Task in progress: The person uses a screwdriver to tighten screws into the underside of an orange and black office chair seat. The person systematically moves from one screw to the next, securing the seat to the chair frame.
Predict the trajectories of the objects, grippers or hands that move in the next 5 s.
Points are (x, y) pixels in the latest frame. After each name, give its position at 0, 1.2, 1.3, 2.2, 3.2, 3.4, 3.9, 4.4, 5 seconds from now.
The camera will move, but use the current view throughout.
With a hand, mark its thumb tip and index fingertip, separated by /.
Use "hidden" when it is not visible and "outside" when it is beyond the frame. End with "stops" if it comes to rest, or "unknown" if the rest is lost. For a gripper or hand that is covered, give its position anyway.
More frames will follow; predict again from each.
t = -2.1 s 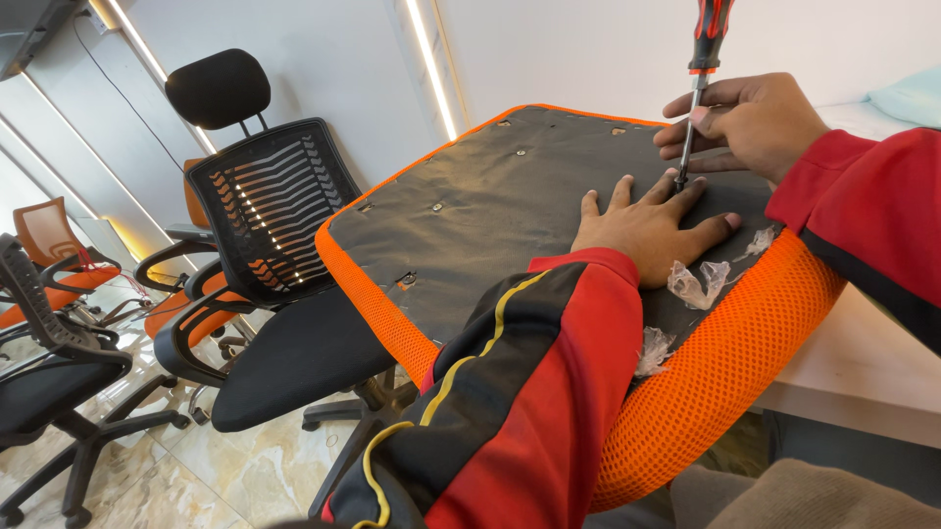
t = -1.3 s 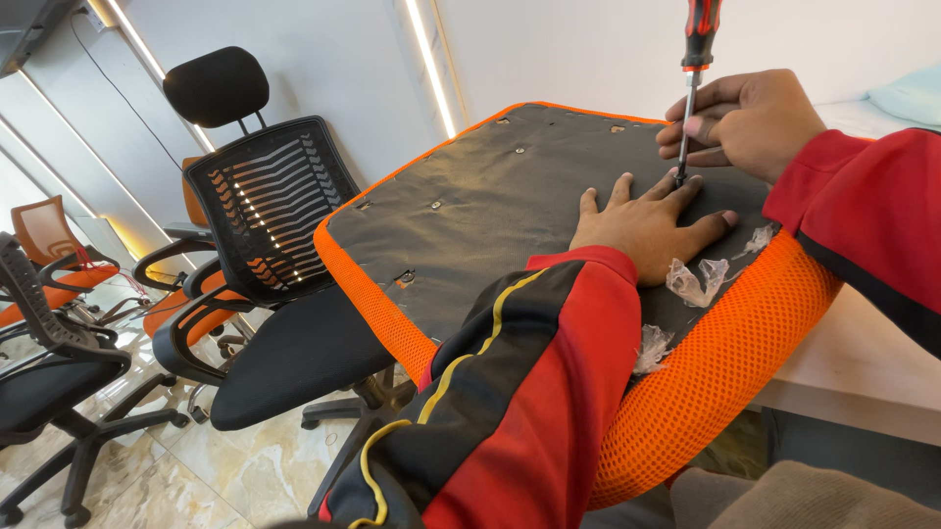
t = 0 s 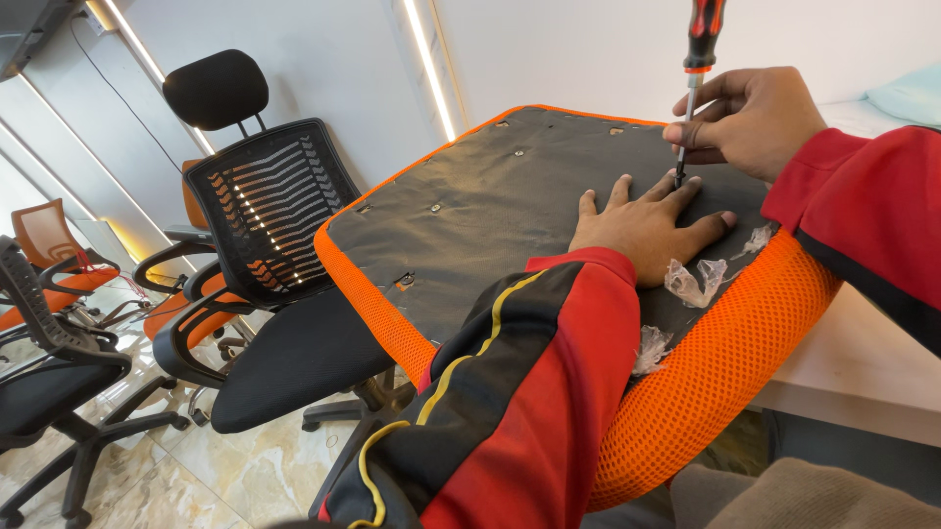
red and black screwdriver: (697, 73) (672, 75) (672, 75) (690, 70) (686, 70) (685, 70) (695, 70) (695, 70) (707, 66)
right hand: (680, 126)/(680, 113) (672, 123)/(662, 118) (670, 131)/(668, 123) (680, 127)/(666, 117) (680, 132)/(666, 122) (675, 132)/(670, 122) (681, 125)/(685, 108) (679, 122)/(677, 109) (688, 115)/(694, 96)

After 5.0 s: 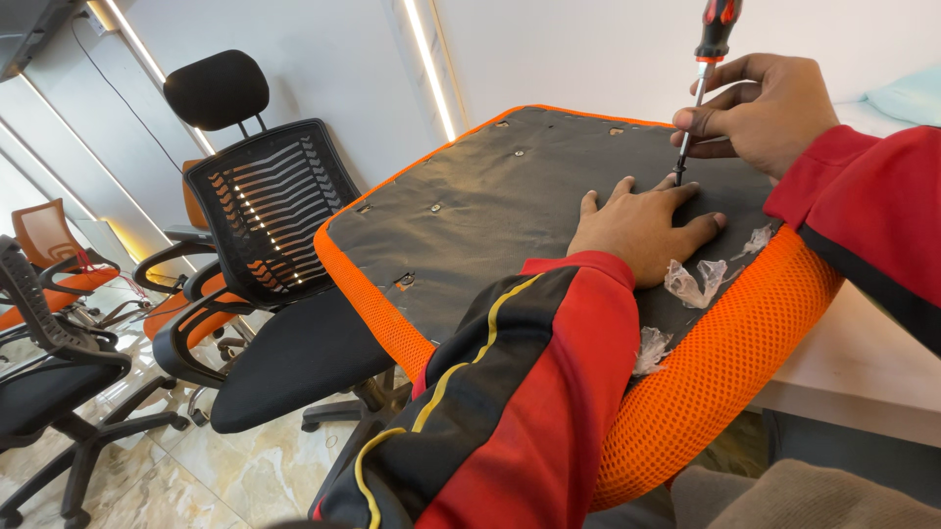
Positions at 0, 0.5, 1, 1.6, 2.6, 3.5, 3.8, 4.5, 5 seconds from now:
red and black screwdriver: (709, 63) (707, 62) (693, 63) (698, 64) (697, 58) (726, 56) (713, 52) (733, 43) (724, 47)
right hand: (690, 113)/(695, 94) (689, 113)/(688, 102) (678, 119)/(678, 107) (683, 115)/(679, 104) (678, 119)/(674, 106) (705, 111)/(684, 105) (687, 111)/(683, 102) (710, 97)/(695, 88) (698, 102)/(695, 93)

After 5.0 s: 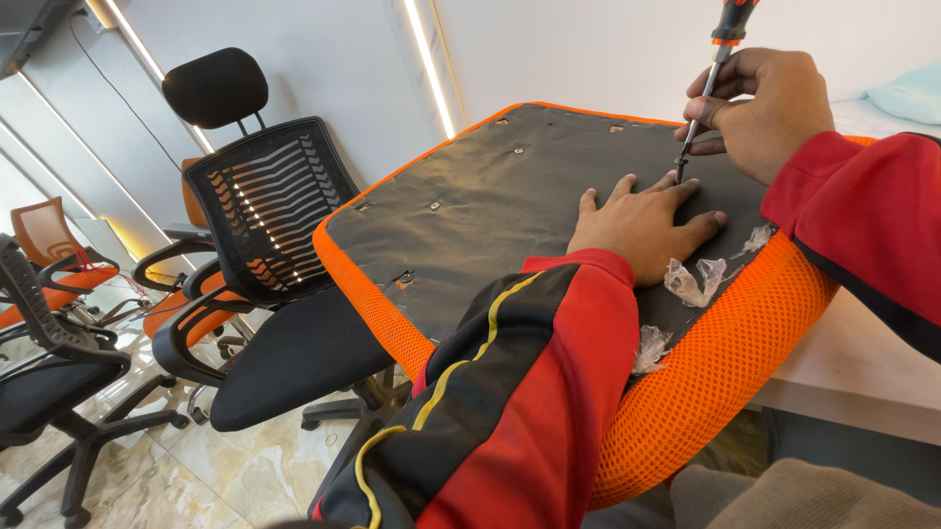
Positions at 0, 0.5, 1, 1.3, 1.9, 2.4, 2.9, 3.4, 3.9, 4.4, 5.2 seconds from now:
red and black screwdriver: (723, 49) (716, 49) (704, 56) (708, 59) (712, 51) (718, 46) (687, 63) (709, 46) (710, 48) (713, 42) (712, 40)
right hand: (697, 104)/(695, 94) (692, 106)/(692, 94) (694, 103)/(673, 97) (677, 118)/(679, 105) (683, 113)/(677, 103) (706, 99)/(681, 96) (682, 118)/(684, 108) (684, 111)/(679, 104) (696, 112)/(679, 101) (675, 122)/(669, 114) (704, 101)/(684, 102)

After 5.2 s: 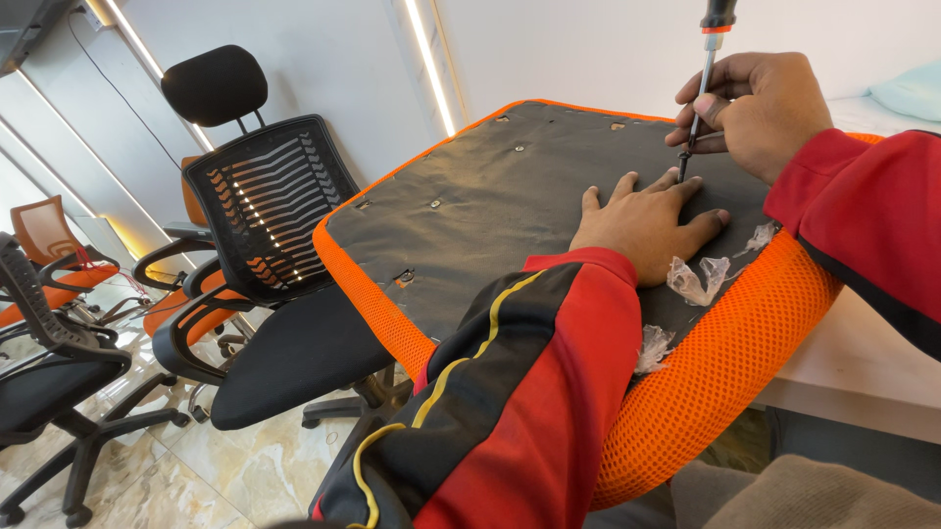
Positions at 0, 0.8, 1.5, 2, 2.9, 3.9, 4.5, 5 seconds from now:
red and black screwdriver: (715, 37) (708, 42) (722, 48) (751, 42) (771, 31) (560, 176) stops
left hand: (720, 218)/(693, 178) (722, 219)/(693, 176) (722, 218)/(694, 179) (722, 220)/(693, 169) (713, 215)/(689, 153) (568, 151)/(576, 149) (564, 153)/(572, 150) (562, 155)/(567, 153)
right hand: (707, 98)/(686, 99) (688, 108)/(688, 104) (677, 119)/(673, 106) (703, 112)/(692, 86) (707, 102)/(717, 82) (655, 194)/(670, 182) (681, 161)/(664, 145) (697, 187)/(689, 159)

